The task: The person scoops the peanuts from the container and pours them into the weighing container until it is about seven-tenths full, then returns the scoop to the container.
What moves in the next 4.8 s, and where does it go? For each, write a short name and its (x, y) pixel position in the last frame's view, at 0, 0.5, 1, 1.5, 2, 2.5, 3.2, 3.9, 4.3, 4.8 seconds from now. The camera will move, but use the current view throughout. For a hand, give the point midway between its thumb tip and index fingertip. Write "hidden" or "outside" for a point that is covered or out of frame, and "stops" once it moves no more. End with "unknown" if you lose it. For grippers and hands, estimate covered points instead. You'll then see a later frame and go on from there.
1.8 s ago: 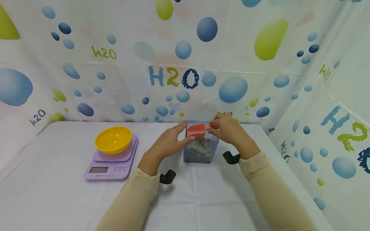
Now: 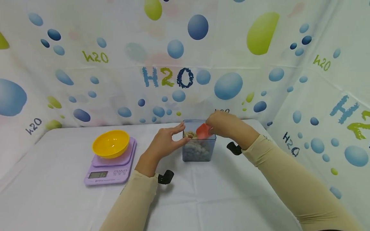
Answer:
right hand: (205, 131) (204, 134) (200, 134) (202, 132) (201, 134) (199, 134) (200, 133) (204, 128) (206, 126) (205, 123)

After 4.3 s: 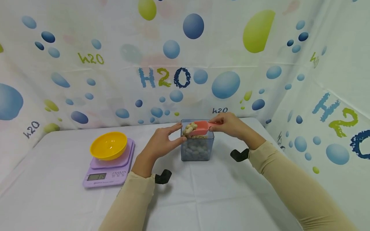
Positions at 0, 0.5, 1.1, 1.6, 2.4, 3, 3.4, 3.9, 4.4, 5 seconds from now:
pink plastic scoop: (200, 128) (199, 124) (188, 119) (170, 119) (135, 128) (124, 135) (122, 135) (121, 135) (124, 133) (167, 116)
left hand: (180, 131) (176, 130) (158, 129) (135, 127) (100, 141) (96, 145) (97, 147) (96, 147) (96, 146) (118, 133)
right hand: (203, 126) (203, 123) (192, 118) (174, 118) (139, 126) (128, 133) (125, 133) (124, 131) (127, 131) (172, 115)

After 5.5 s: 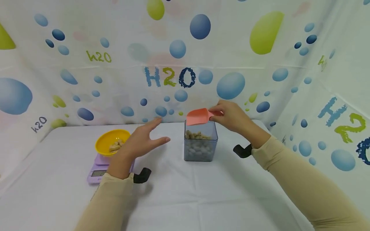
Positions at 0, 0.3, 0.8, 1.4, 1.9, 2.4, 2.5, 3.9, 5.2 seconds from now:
pink plastic scoop: (199, 116) (205, 120) (207, 126) (199, 131) (199, 131) (197, 130) (197, 130) (198, 132) (203, 127)
left hand: (162, 129) (177, 127) (185, 131) stops
right hand: (204, 116) (208, 120) (207, 121) (198, 126) (199, 130) (198, 129) (198, 129) (200, 130) (207, 125)

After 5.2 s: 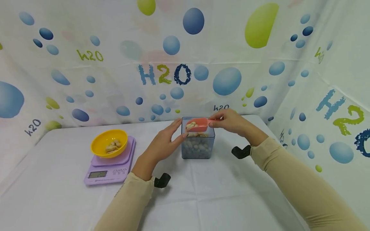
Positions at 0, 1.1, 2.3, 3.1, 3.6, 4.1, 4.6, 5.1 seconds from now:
pink plastic scoop: (199, 124) (172, 118) (126, 134) (120, 136) (122, 133) (124, 134) (125, 136) (164, 121)
left hand: (180, 127) (125, 130) (99, 143) (99, 144) unknown
right hand: (204, 122) (177, 117) (130, 133) (122, 135) (124, 133) (125, 134) (129, 133) (169, 120)

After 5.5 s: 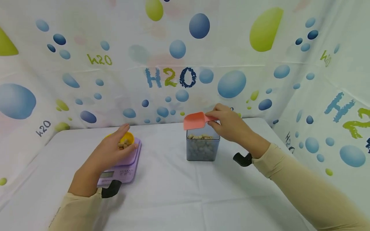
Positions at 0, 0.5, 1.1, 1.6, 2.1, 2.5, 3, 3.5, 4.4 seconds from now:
pink plastic scoop: (197, 121) (206, 122) (208, 130) (204, 132) (202, 134) (199, 132) (201, 129) (206, 128) (207, 124)
left hand: (130, 134) (171, 132) (187, 130) stops
right hand: (202, 120) (210, 120) (211, 124) (206, 132) (203, 137) (200, 131) (204, 127) (210, 126) (212, 122)

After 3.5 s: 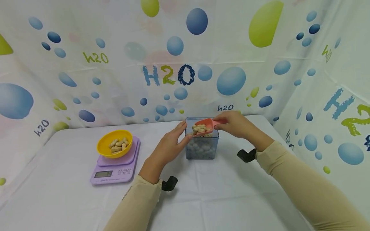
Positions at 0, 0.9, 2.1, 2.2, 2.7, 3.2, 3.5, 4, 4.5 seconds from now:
pink plastic scoop: (205, 126) (205, 122) (187, 120) (185, 120) (160, 125) (138, 132) (127, 136) (119, 140) (118, 140)
left hand: (185, 129) (184, 129) (128, 132) (122, 132) (99, 141) (99, 144) unknown
right hand: (209, 124) (210, 121) (192, 118) (190, 118) (167, 125) (142, 131) (131, 135) (121, 139) (118, 143)

